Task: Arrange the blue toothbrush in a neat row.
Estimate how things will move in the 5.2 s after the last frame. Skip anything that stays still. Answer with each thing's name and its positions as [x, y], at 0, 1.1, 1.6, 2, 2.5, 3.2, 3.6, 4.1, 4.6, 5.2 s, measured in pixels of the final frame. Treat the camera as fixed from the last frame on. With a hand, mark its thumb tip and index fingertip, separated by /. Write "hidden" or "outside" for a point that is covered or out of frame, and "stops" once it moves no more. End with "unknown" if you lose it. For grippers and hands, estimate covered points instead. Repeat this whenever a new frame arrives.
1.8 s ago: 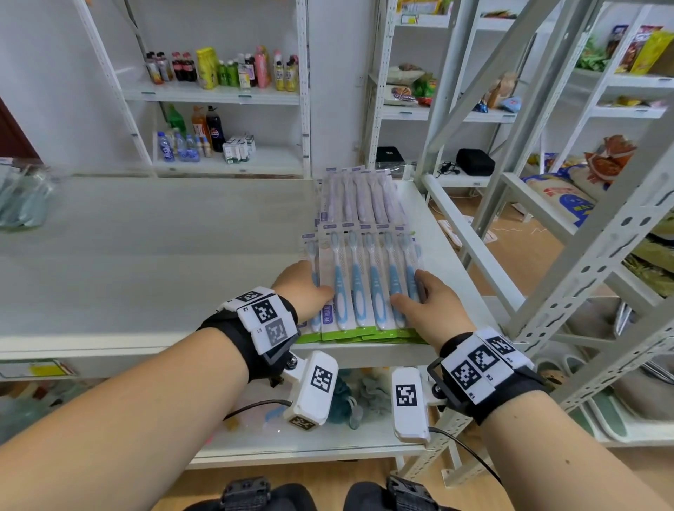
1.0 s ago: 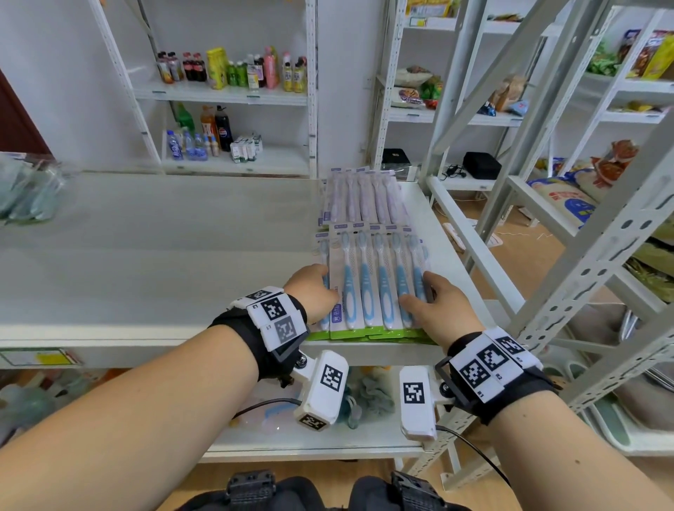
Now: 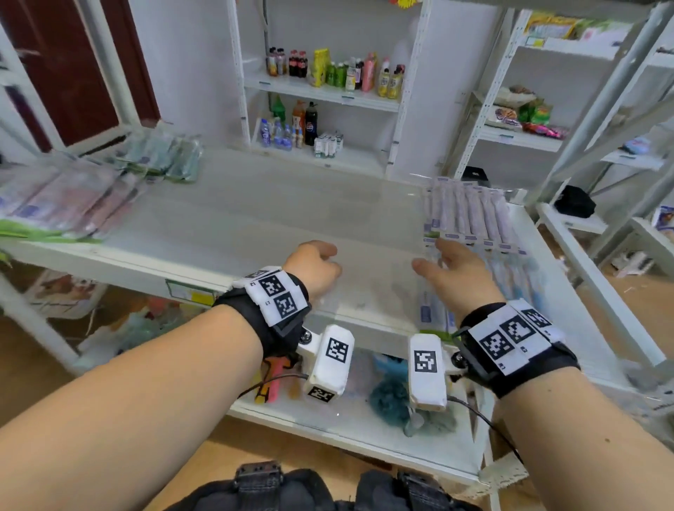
pink toothbrush pack: hidden outside [13, 180] outside [135, 183] [283, 238] [288, 250] [288, 254] [290, 255] [293, 244]
pink toothbrush pack: [111, 208] [111, 208] [111, 205] [117, 201] [213, 215] [315, 253] [305, 254] [307, 258] [307, 258] [310, 245]
left hand: [336, 264]/[334, 244] outside [8, 188]/[4, 198] outside [123, 189]/[121, 203] [263, 249]/[273, 256] [271, 254]/[279, 244] [291, 261]/[296, 238] [292, 265]/[299, 240] [233, 227]/[238, 218]
right hand: [414, 257]/[434, 235] [94, 199]/[107, 203] [119, 199]/[121, 206] [124, 193]/[124, 200] [217, 207]/[218, 218] [326, 251]/[323, 253] [298, 256]/[305, 246] [296, 258]/[308, 244] [295, 258]/[303, 242] [272, 223]/[286, 218]

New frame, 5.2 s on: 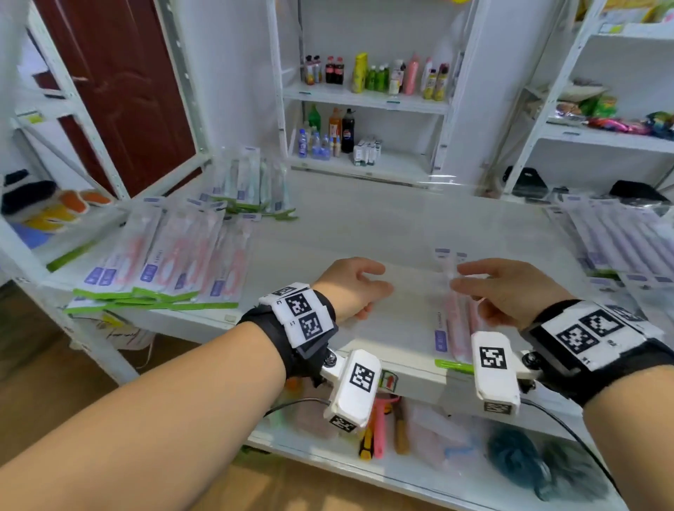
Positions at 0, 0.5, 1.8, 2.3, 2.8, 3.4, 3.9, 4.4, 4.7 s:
pink toothbrush pack: [128, 248] [128, 248] [124, 222] [267, 223] [381, 280] [402, 290] [404, 295] [408, 295] [409, 297]
pink toothbrush pack: [232, 261] [232, 261] [215, 253] [328, 247] [418, 286] [427, 298] stops
left hand: [389, 284]/[384, 268] [144, 238]/[150, 229] [110, 227]/[112, 240] [249, 233]/[248, 231] [358, 290]/[369, 284] [384, 295]/[392, 290] [394, 303]/[392, 290] [428, 325]/[441, 288] [432, 337]/[445, 301]
right hand: [447, 280]/[453, 269] [230, 254]/[241, 258] [218, 254]/[221, 260] [335, 261]/[336, 263] [436, 299]/[432, 301] [464, 303]/[453, 304] [446, 315]/[456, 285] [450, 320]/[464, 286] [447, 325]/[461, 286]

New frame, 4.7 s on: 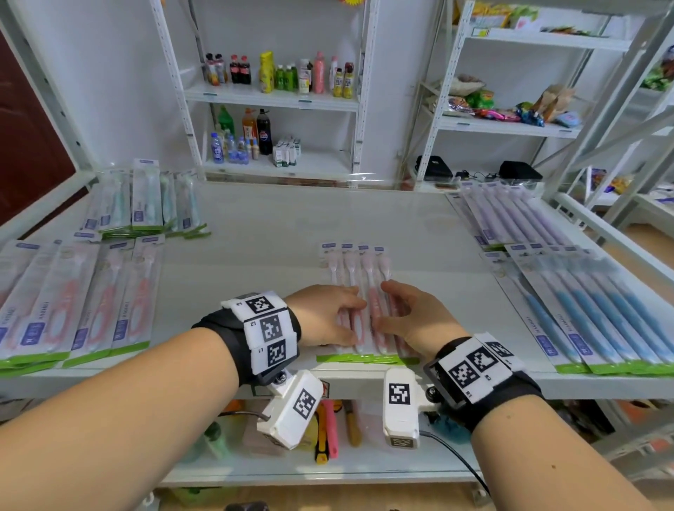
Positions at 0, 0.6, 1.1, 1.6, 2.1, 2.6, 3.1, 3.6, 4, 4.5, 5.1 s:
pink toothbrush pack: [390, 301] [391, 300] [386, 292] [381, 285] stops
pink toothbrush pack: hidden outside outside outside outside [0, 308] outside [227, 247] [278, 274] [286, 285] [291, 295]
pink toothbrush pack: hidden [60, 298] [60, 298] [60, 298] [61, 294] [52, 291] [99, 279] [282, 261] [306, 291] [309, 298] [318, 300]
left hand: [359, 336]/[368, 297] [354, 326]/[364, 290] [180, 268]/[191, 250] outside outside outside outside [203, 274]/[198, 283] [260, 307]/[267, 303] [269, 311]/[274, 290] [278, 324]/[279, 291]
right hand: [371, 321]/[381, 280] [373, 313]/[384, 279] [304, 265]/[311, 245] [84, 306]/[108, 290] [25, 328]/[73, 308] [29, 318]/[63, 319] [67, 312]/[114, 312] [281, 299]/[287, 295] [304, 316]/[318, 271] [306, 318]/[318, 284] [327, 303]/[335, 280]

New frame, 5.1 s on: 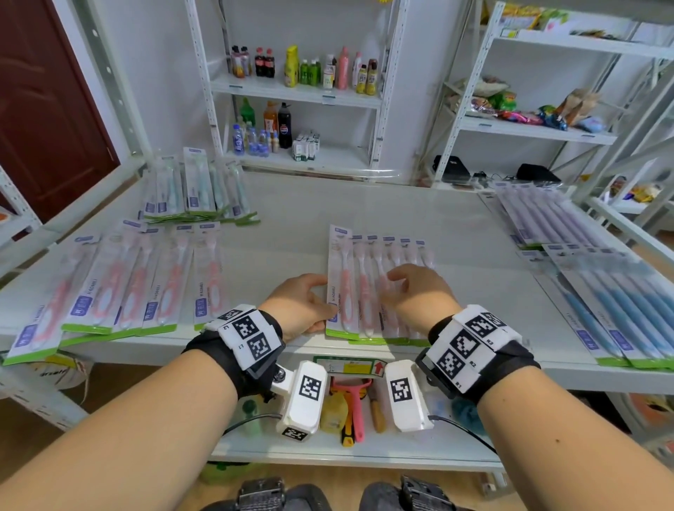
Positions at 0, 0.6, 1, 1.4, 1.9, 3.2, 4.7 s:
pink toothbrush pack: [429, 284] [436, 292] stops
pink toothbrush pack: [341, 282] [343, 288] [350, 285] stops
pink toothbrush pack: [53, 299] [53, 299] [53, 299] [53, 299] [53, 299] [53, 298] [312, 267]
pink toothbrush pack: [209, 274] [209, 274] [209, 274] [209, 274] [209, 274] [211, 268] [445, 250]
left hand: [336, 307]/[333, 277] [345, 307]/[341, 274] [370, 324]/[368, 289] [373, 323]/[373, 289] [326, 286]/[329, 262] [45, 322]/[21, 298] [303, 289]/[315, 289]
right hand: [382, 290]/[386, 270] [419, 303]/[436, 275] [423, 311]/[434, 277] [426, 314]/[435, 279] [418, 286]/[428, 261] [216, 303]/[234, 287] [448, 274]/[441, 279]

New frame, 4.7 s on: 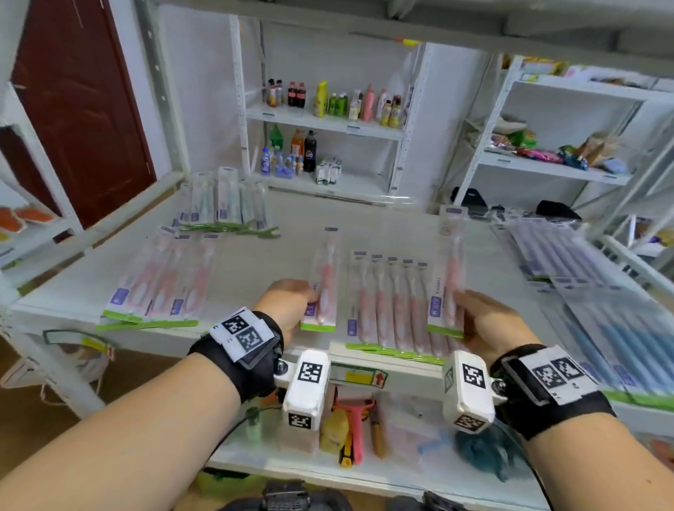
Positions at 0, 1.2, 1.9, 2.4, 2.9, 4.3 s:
pink toothbrush pack: [324, 279] [342, 293] [343, 299] [343, 299] [343, 299] hidden
pink toothbrush pack: [450, 272] [471, 298] [444, 306] [440, 307] [438, 306] [438, 299]
left hand: [315, 299]/[325, 298] [338, 306]/[335, 295] [340, 311]/[332, 298] [339, 310]/[333, 298] [339, 309]/[329, 296] [132, 279]/[124, 285]
right hand: [451, 295]/[444, 299] [474, 322]/[470, 324] [454, 322]/[454, 328] [451, 321]/[453, 328] [452, 323]/[454, 320] [185, 286]/[206, 290]

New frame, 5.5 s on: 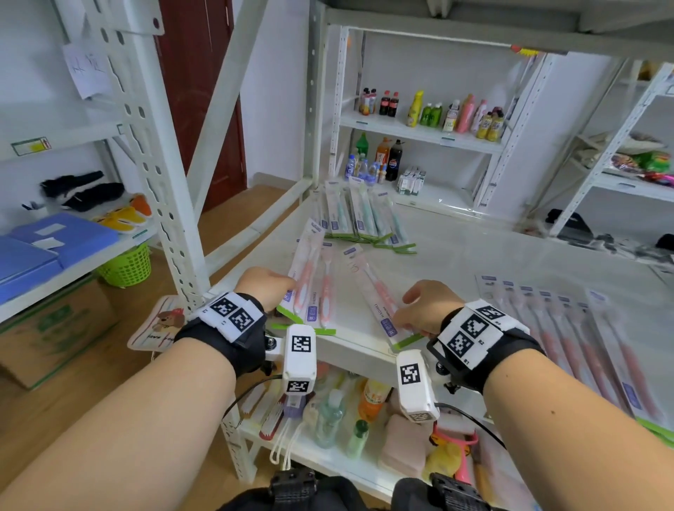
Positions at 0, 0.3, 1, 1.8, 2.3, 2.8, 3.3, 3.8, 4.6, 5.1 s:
pink toothbrush pack: [302, 269] [320, 251] [502, 284] [591, 327] [601, 335] [602, 340] [599, 341] [608, 345] [605, 350] [591, 326]
pink toothbrush pack: [379, 295] [406, 285] [589, 306] [627, 353] [624, 355] [625, 354] [629, 354] [627, 353] [626, 357] [615, 331]
left hand: [294, 284]/[291, 295] [311, 267]/[316, 277] [472, 301]/[476, 308] [553, 336]/[568, 332] [567, 343]/[576, 338] [572, 352]/[567, 329] [575, 358]/[562, 329] [580, 367]/[578, 355] [566, 355]/[560, 351] [437, 301]/[431, 283]
right hand: [394, 322]/[404, 306] [416, 316]/[425, 308] [588, 336]/[592, 331] [628, 375]/[630, 348] [624, 375]/[633, 353] [610, 374]/[617, 345] [615, 375]/[606, 361] [612, 377]/[608, 352] [612, 368]/[611, 342] [485, 309]/[484, 288]

